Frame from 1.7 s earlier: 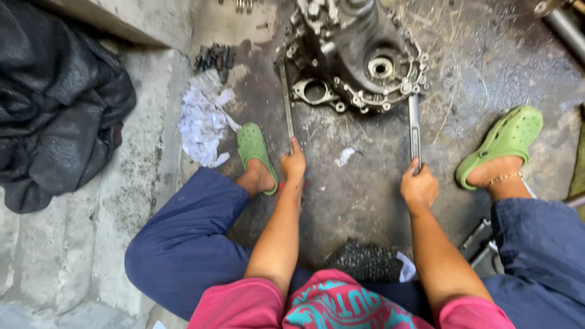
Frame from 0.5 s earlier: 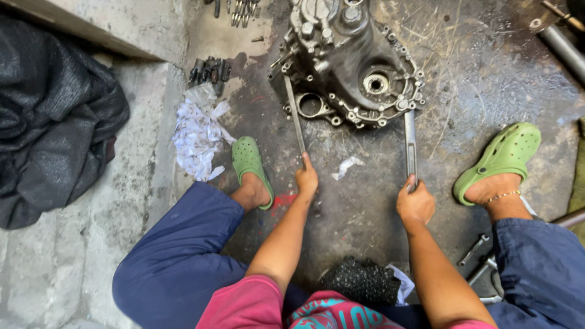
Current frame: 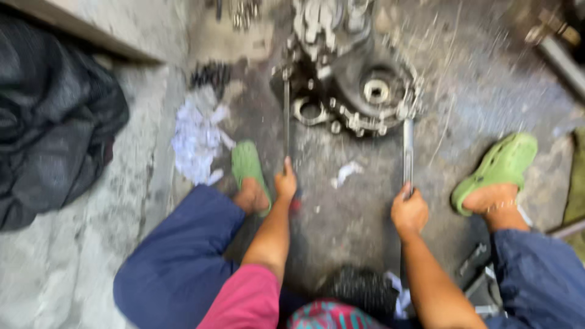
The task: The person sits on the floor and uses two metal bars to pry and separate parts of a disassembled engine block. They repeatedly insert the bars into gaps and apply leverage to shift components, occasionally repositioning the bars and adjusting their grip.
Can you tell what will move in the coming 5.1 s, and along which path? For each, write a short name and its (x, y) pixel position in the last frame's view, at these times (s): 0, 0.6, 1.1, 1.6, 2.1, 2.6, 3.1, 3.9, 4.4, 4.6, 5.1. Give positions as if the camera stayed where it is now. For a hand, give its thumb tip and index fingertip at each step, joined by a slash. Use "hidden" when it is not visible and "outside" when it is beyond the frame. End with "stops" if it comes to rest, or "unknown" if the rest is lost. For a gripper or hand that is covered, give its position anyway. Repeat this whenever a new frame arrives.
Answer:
narrow flat metal pry bar: (287, 146) (287, 136) stops
wide grooved metal pry bar: (408, 184) (405, 179) (405, 184) (437, 193) (421, 195) (431, 193) (458, 189) (404, 179) (410, 202) (419, 206) (428, 204)
left hand: (290, 153)/(295, 171) (293, 142)/(295, 168) (290, 140)/(292, 162) (293, 137)/(295, 158) stops
right hand: (407, 182)/(410, 189) (404, 180)/(406, 189) (406, 177)/(397, 192) (433, 191)/(431, 209) (420, 189)/(419, 208) (444, 185)/(426, 201) (460, 172)/(434, 181) (402, 182)/(405, 192) (407, 202)/(414, 205) (419, 209)/(426, 212) (427, 206)/(428, 214)

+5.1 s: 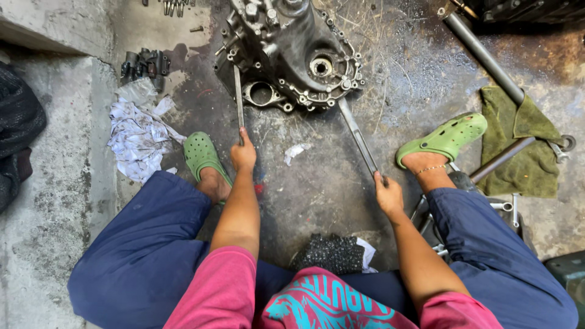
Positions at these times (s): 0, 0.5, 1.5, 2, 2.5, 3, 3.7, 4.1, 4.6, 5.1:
wide grooved metal pry bar: (376, 172) (346, 172) (371, 172) (375, 176) (365, 168) (362, 161) (366, 161) (363, 171) (356, 156) (355, 159)
right hand: (375, 173)/(377, 181) (345, 168)/(343, 185) (369, 166)/(371, 184) (372, 168)/(371, 185) (365, 163)/(365, 180) (362, 155)/(360, 172) (367, 155)/(366, 172) (365, 168)/(364, 186) (356, 147)/(353, 170) (356, 157)/(354, 169)

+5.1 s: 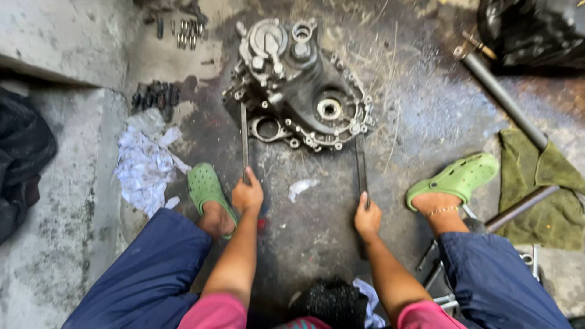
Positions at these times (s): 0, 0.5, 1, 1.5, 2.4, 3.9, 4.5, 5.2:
narrow flat metal pry bar: (246, 161) (249, 164) (246, 156) (251, 157) (273, 162) (266, 179) (275, 190) (277, 196)
wide grooved metal pry bar: (363, 194) (372, 198) (363, 197) (366, 200) (360, 208) stops
gray metal engine housing: (303, 86) (303, 86) (304, 90) (306, 90) (305, 93) (306, 97) stops
left hand: (249, 166)/(250, 180) (251, 168)/(250, 181) (248, 158)/(251, 174) (259, 158)/(262, 173) (273, 142)/(279, 161) (267, 181)/(272, 201) (274, 202)/(281, 224) (275, 200)/(276, 220)
right hand: (364, 193)/(362, 203) (372, 197)/(375, 207) (362, 195)/(365, 201) (365, 197)/(369, 204) (353, 194)/(353, 197) (357, 206)/(357, 213) stops

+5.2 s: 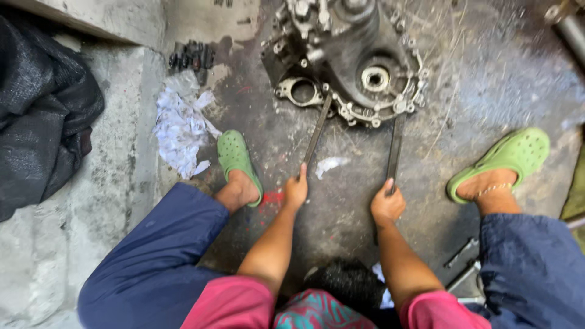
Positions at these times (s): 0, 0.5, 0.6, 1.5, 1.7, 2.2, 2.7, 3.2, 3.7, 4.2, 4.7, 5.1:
narrow flat metal pry bar: (307, 158) (305, 156) (301, 164) (295, 153) (291, 162) (293, 159) (298, 153) (298, 156) (298, 150) (290, 155) (289, 152) (295, 149)
gray metal engine housing: (349, 56) (354, 48) (354, 50) (351, 45) (348, 48) (350, 41) (357, 46) (347, 45) stops
left hand: (305, 162)/(303, 182) (300, 164)/(295, 181) (299, 165)/(293, 183) (292, 161)/(283, 177) (287, 165)/(278, 184) (288, 165)/(282, 191) (297, 157)/(291, 174) (296, 155)/(296, 177) (295, 153)/(294, 171) (288, 158)/(292, 179) (286, 160)/(288, 180) (292, 154)/(290, 171)
right hand: (390, 177)/(390, 184) (388, 176)/(389, 182) (388, 175)/(388, 182) (382, 178)/(384, 185) (382, 178)/(384, 186) (384, 174)/(384, 183) (391, 169)/(377, 188) stops

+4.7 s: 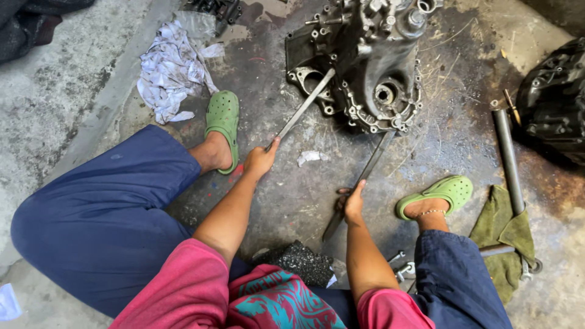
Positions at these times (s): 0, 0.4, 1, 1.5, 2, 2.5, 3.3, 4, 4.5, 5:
narrow flat metal pry bar: (282, 133) (289, 133) (293, 143) (301, 141) (304, 147) (300, 144) (299, 145) (282, 131) (284, 135) (287, 134)
wide grooved metal pry bar: (357, 186) (358, 187) (357, 188) (358, 185) (358, 185) (356, 175) (363, 174) (326, 165) (341, 196) (341, 198)
gray metal engine housing: (371, 62) (371, 62) (371, 62) (371, 62) (371, 62) (377, 55) (383, 56) (370, 55) (372, 52) (376, 52)
left hand: (280, 138)/(269, 159) (287, 135)/(274, 152) (293, 144)/(278, 161) (301, 143)/(287, 164) (302, 147)/(290, 168) (295, 152)/(283, 174) (295, 148)/(282, 170) (284, 135)/(273, 153) (283, 138)/(270, 161) (285, 134)/(272, 156)
right hand: (366, 178)/(340, 190) (366, 179)/(340, 192) (366, 177)/(339, 190) (367, 175)/(341, 189) (366, 169)/(344, 183) (363, 166)/(352, 175) (370, 164)/(352, 179) (332, 161)/(312, 172) (343, 199)/(328, 209) (344, 202)/(333, 213)

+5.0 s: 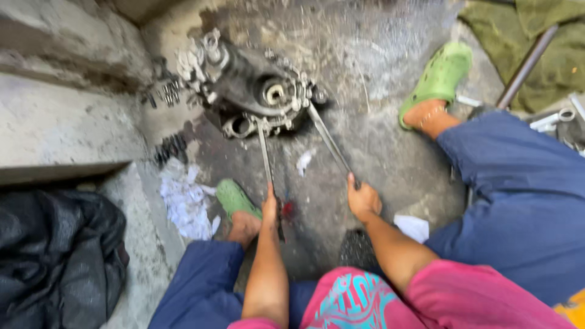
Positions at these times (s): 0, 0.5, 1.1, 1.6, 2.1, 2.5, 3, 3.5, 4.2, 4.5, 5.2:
narrow flat metal pry bar: (270, 180) (269, 180) (268, 178) (269, 181) (273, 184) (274, 182) (276, 184) (264, 184) (268, 190) (266, 179) (281, 187)
wide grooved metal pry bar: (350, 174) (381, 175) (369, 152) (373, 142) (363, 144) (356, 151) (355, 149) (343, 154) (373, 135) (369, 126) (368, 142)
left hand: (269, 181)/(277, 202) (268, 178)/(280, 197) (269, 180)/(277, 201) (270, 183)/(277, 203) (271, 187)/(283, 205) (276, 185)/(287, 200) (277, 186)/(288, 205) (264, 190)/(270, 211) (267, 191)/(278, 210) (268, 188)/(281, 206) (278, 187)/(290, 205)
right hand: (352, 175)/(361, 188) (384, 172)/(391, 189) (374, 157)/(386, 169) (370, 145)/(385, 157) (366, 144)/(380, 158) (356, 151)/(366, 164) (355, 150)/(362, 163) (345, 158)/(355, 175) (372, 137)/(388, 151) (366, 131)/(381, 141) (367, 145)/(380, 152)

